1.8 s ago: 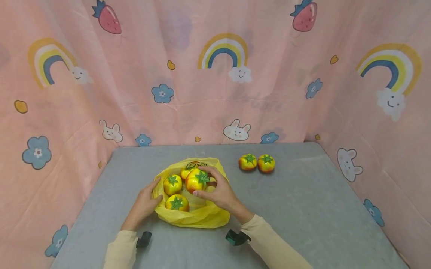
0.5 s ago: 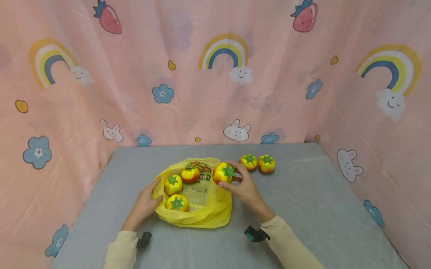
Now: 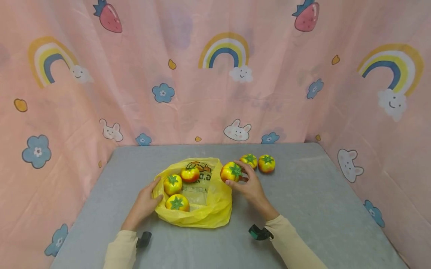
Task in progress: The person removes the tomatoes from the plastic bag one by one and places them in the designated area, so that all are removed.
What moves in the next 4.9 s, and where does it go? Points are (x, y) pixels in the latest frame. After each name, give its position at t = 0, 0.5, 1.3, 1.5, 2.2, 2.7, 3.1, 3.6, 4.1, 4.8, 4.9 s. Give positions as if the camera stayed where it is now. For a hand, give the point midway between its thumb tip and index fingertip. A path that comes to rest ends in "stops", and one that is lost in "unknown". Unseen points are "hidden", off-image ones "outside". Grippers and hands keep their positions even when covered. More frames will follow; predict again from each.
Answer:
yellow-red tomato: (232, 173) (237, 174) (242, 175) (242, 175) (241, 177) (241, 177) (241, 176) stops
right hand: (236, 170) (241, 169) (247, 171) (247, 171) (247, 174) (247, 174) (248, 173) (252, 167) (247, 163) (236, 167) (234, 168)

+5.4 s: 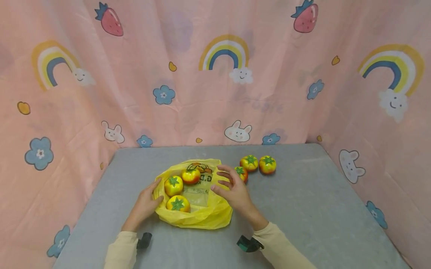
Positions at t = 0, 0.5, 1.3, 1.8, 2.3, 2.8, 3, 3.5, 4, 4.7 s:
right hand: (220, 176) (208, 184) (199, 189) (193, 191) (188, 195) (185, 198) (184, 199) (184, 203) (185, 202) (189, 196)

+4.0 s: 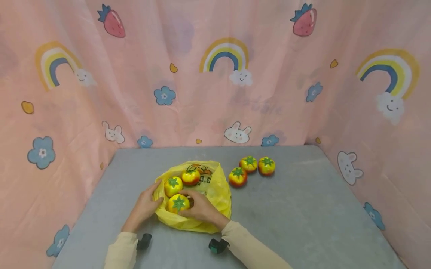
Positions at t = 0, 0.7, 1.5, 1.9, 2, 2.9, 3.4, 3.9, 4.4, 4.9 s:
yellow-red tomato: (178, 205) (184, 200) (186, 196) (189, 194) (191, 192) (199, 190) (207, 187) (214, 185) (223, 183) (235, 177)
right hand: (185, 202) (189, 196) (191, 193) (195, 190) (196, 189) (204, 186) (212, 184) (221, 182) (229, 180) (242, 173)

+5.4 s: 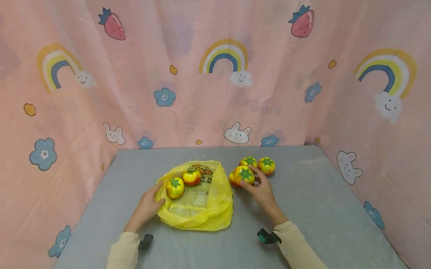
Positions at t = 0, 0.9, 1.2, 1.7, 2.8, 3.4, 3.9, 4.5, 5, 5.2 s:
yellow-red tomato: (244, 177) (255, 176) (258, 176) stops
right hand: (250, 172) (260, 172) (264, 172) (266, 174) (266, 174) (267, 166) (257, 165) (237, 171) (222, 175) (216, 176)

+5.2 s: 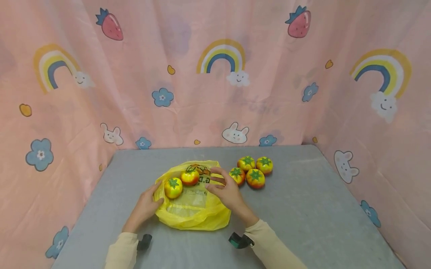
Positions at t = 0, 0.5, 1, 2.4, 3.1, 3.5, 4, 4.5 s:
right hand: (214, 176) (203, 180) (196, 180) (181, 185) stops

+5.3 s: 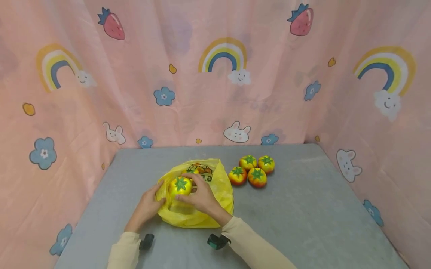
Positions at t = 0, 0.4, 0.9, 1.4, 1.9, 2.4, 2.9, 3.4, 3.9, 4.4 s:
yellow-red tomato: (181, 188) (184, 187) (189, 186) (197, 184) (207, 181) (216, 178) (223, 177) (231, 175) (237, 174) (242, 173)
right hand: (185, 184) (189, 183) (194, 182) (201, 180) (211, 177) (221, 174) (228, 173) (236, 172) (241, 170) (247, 169)

